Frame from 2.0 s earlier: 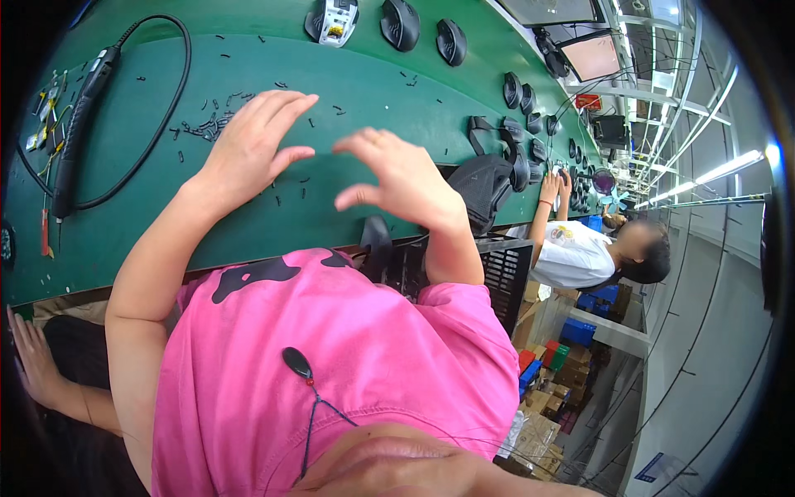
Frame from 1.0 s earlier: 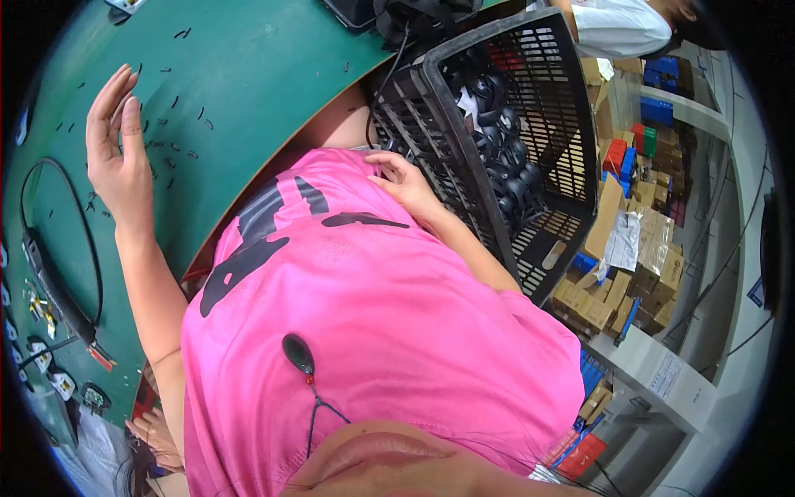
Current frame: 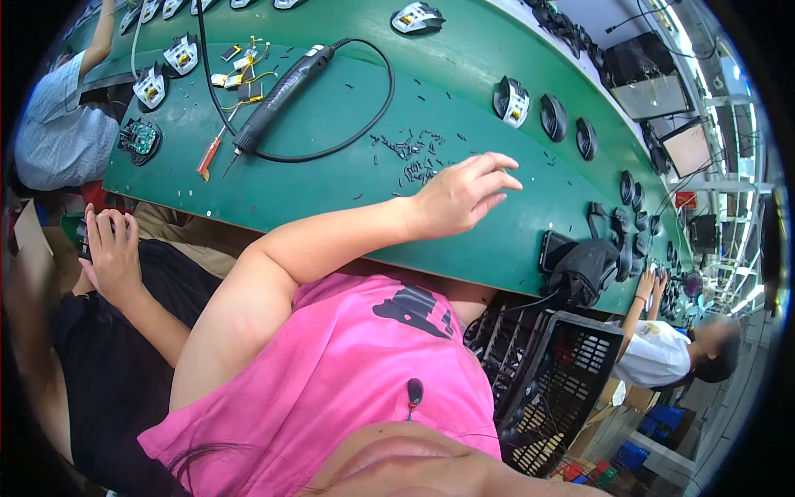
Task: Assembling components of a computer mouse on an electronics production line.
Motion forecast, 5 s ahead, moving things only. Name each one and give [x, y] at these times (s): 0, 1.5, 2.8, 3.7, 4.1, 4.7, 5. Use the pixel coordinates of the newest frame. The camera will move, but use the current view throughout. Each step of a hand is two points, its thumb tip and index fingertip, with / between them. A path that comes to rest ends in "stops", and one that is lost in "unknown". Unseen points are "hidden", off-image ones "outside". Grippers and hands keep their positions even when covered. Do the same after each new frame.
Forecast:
black mouse top cover: hidden [505, 206] [496, 194] [493, 198] stops
mouse base with green circuit board: [139, 139] [139, 139] [139, 139] [167, 126] [164, 129] [162, 131] [163, 141]
left hand: [498, 198]/[516, 186] [481, 212]/[502, 188] [268, 77]/[239, 52] [154, 143]/[140, 135] [154, 160]/[134, 139] [155, 154]/[130, 136] [182, 134]/[159, 102]
right hand: [451, 361]/[462, 353] [508, 229]/[511, 195] [511, 222]/[514, 193] [508, 221]/[510, 195] [507, 224]/[508, 197] unknown

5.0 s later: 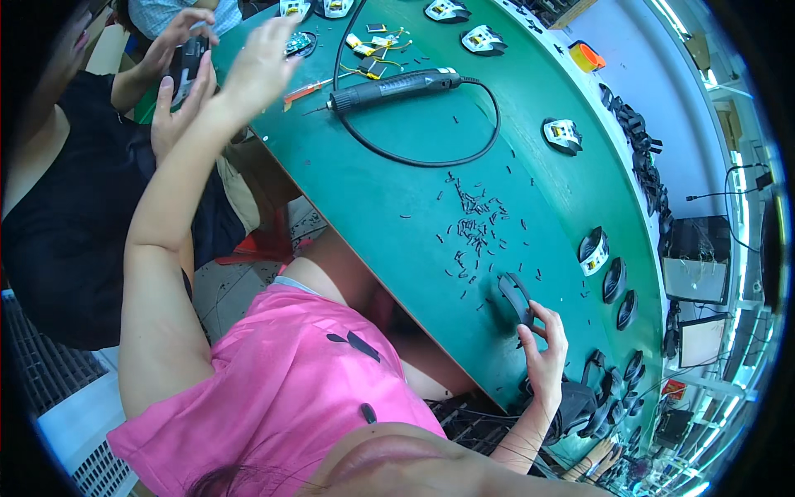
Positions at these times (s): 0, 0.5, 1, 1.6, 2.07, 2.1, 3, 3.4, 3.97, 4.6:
black mouse top cover: [515, 299] [512, 313] [498, 301] [509, 301] [598, 295] [602, 287] [571, 268] [528, 279] [535, 263] [543, 256]
black and white mouse body: [594, 251] [594, 251] [594, 251] [594, 251] [594, 251] [594, 251] [563, 277] [512, 287] [519, 271] [520, 263]
left hand: [296, 60]/[300, 18] [483, 321]/[525, 291] [475, 305]/[510, 283] [486, 292]/[501, 287] [496, 264]/[518, 265] [497, 263]/[518, 264] [546, 269]/[546, 221] [541, 274]/[537, 260] [540, 235]/[539, 265] [540, 228]/[542, 246]
right hand: [518, 327]/[532, 303] [503, 327]/[525, 300] [490, 321]/[516, 291] [498, 311]/[520, 284] [599, 278]/[612, 281] [602, 273]/[615, 278] [571, 281]/[586, 256] [515, 294]/[543, 265] [519, 297]/[538, 270] [519, 298]/[541, 264]

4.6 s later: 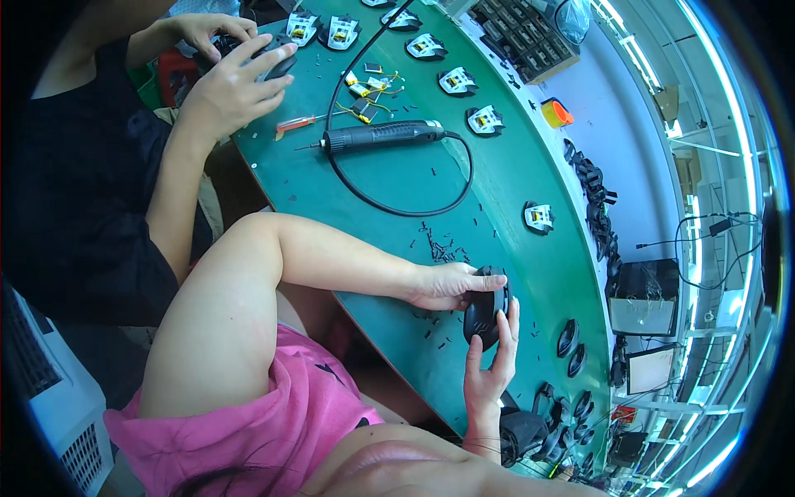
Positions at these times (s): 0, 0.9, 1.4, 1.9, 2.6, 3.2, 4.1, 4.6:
black mouse top cover: [504, 302] [490, 293] [489, 291] [487, 286] [488, 287] [484, 282] [493, 297] [479, 307]
black and white mouse body: [486, 308] [473, 309] [471, 312] [471, 310] [473, 303] [471, 294] [485, 305] [467, 319]
left hand: [504, 277]/[502, 292] [498, 293]/[486, 297] [499, 292]/[482, 299] [500, 288]/[483, 296] [495, 274]/[485, 297] [495, 240]/[503, 290] [498, 286]/[491, 285] [472, 318]/[486, 292]
right hand: [481, 338]/[503, 310] [493, 333]/[522, 313] [496, 331]/[517, 312] [485, 333]/[512, 317] [471, 329]/[513, 315] [478, 341]/[495, 323] [492, 330]/[521, 309] [487, 335]/[506, 305]

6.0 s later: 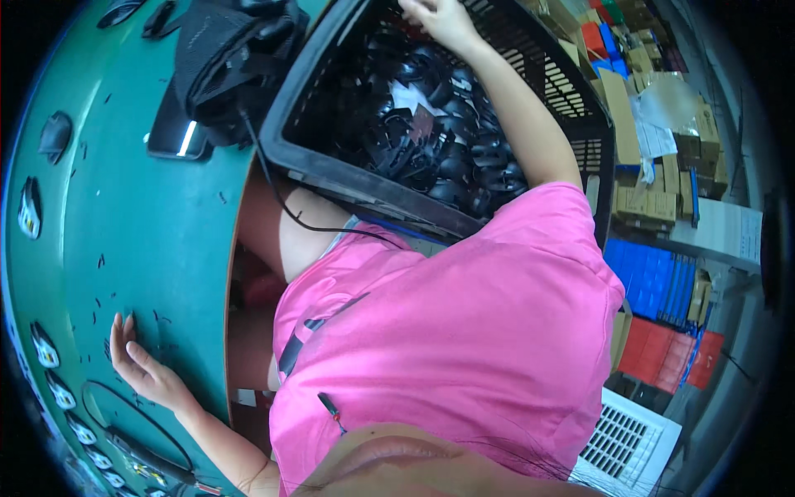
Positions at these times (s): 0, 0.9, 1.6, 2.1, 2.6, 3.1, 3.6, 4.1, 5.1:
bunch of black mouse covers: hidden hidden hidden hidden [405, 93] outside [71, 205] [111, 221] [119, 238]
left hand: [128, 344]/[115, 324] [126, 343]/[117, 321] [140, 313]/[135, 307] [137, 315]/[133, 307] [134, 330]/[134, 317] [135, 326]/[132, 314] [133, 317]/[127, 306] [139, 320]/[127, 309] [69, 296]/[51, 287]
right hand: [408, 5]/[406, 3] [342, 151]/[351, 102] [328, 123]/[327, 117] [342, 117]/[337, 116] [383, 87]/[373, 92] outside [54, 232]/[55, 199] [87, 210]/[68, 181] [98, 217]/[81, 200]

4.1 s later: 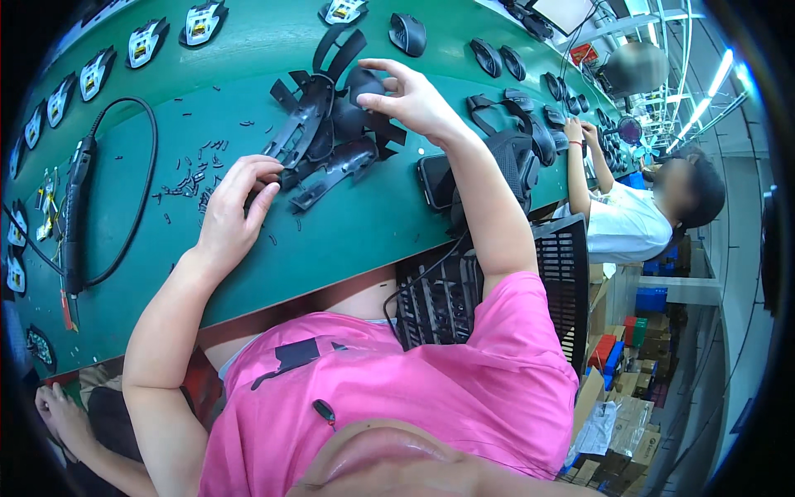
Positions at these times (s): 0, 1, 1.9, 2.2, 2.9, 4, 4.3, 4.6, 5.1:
bunch of black mouse covers: [333, 124] [317, 138] [357, 123] stops
black mouse top cover: hidden hidden [299, 78] [288, 127] [294, 122] [375, 12] [313, 43] [283, 126] [290, 126]
black and white mouse body: [344, 10] [344, 10] [344, 10] [344, 10] [344, 10] [374, 22] [318, 56] [287, 165] [284, 167]
left hand: [270, 186]/[278, 169] [251, 79]/[262, 53] [291, 149]/[254, 62] [261, 163]/[274, 93] [263, 153]/[269, 111] [259, 141]/[256, 95] [254, 120]/[231, 82] [263, 130]/[270, 107] [256, 125]/[267, 116]
right hand: [357, 103]/[363, 67] [342, 113]/[349, 86] [326, 127]/[327, 63] [329, 149]/[298, 103] [322, 157]/[302, 96] [364, 8]/[385, 1] [323, 54]/[322, 25] [305, 185]/[295, 115] [300, 184]/[306, 111]

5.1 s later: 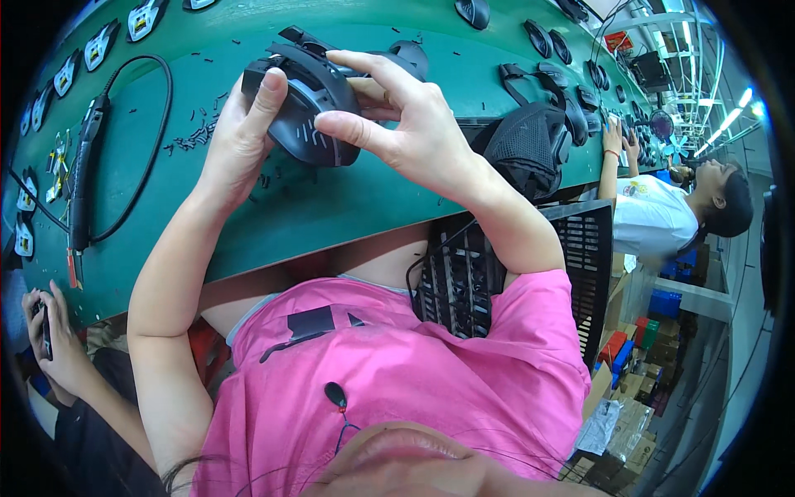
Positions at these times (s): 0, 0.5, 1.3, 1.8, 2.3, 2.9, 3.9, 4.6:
black mouse top cover: [313, 72] [314, 64] [287, 73] [260, 88] outside outside stops
black and white mouse body: [304, 114] [302, 110] [284, 100] [259, 116] outside outside stops
black mouse top cover: hidden hidden hidden hidden hidden [312, 71] [308, 82] outside
left hand: [275, 64]/[290, 65] [267, 60]/[288, 66] [232, 56]/[309, 63] [230, 50]/[279, 46] [210, 35]/[250, 38] [301, 86]/[275, 47] [283, 109]/[293, 51] [239, 99]/[228, 72]
right hand: [321, 130]/[332, 57] [325, 125]/[335, 56] [337, 121]/[297, 71] [315, 161]/[272, 151] outside [320, 62]/[320, 49] [340, 101]/[316, 59] outside

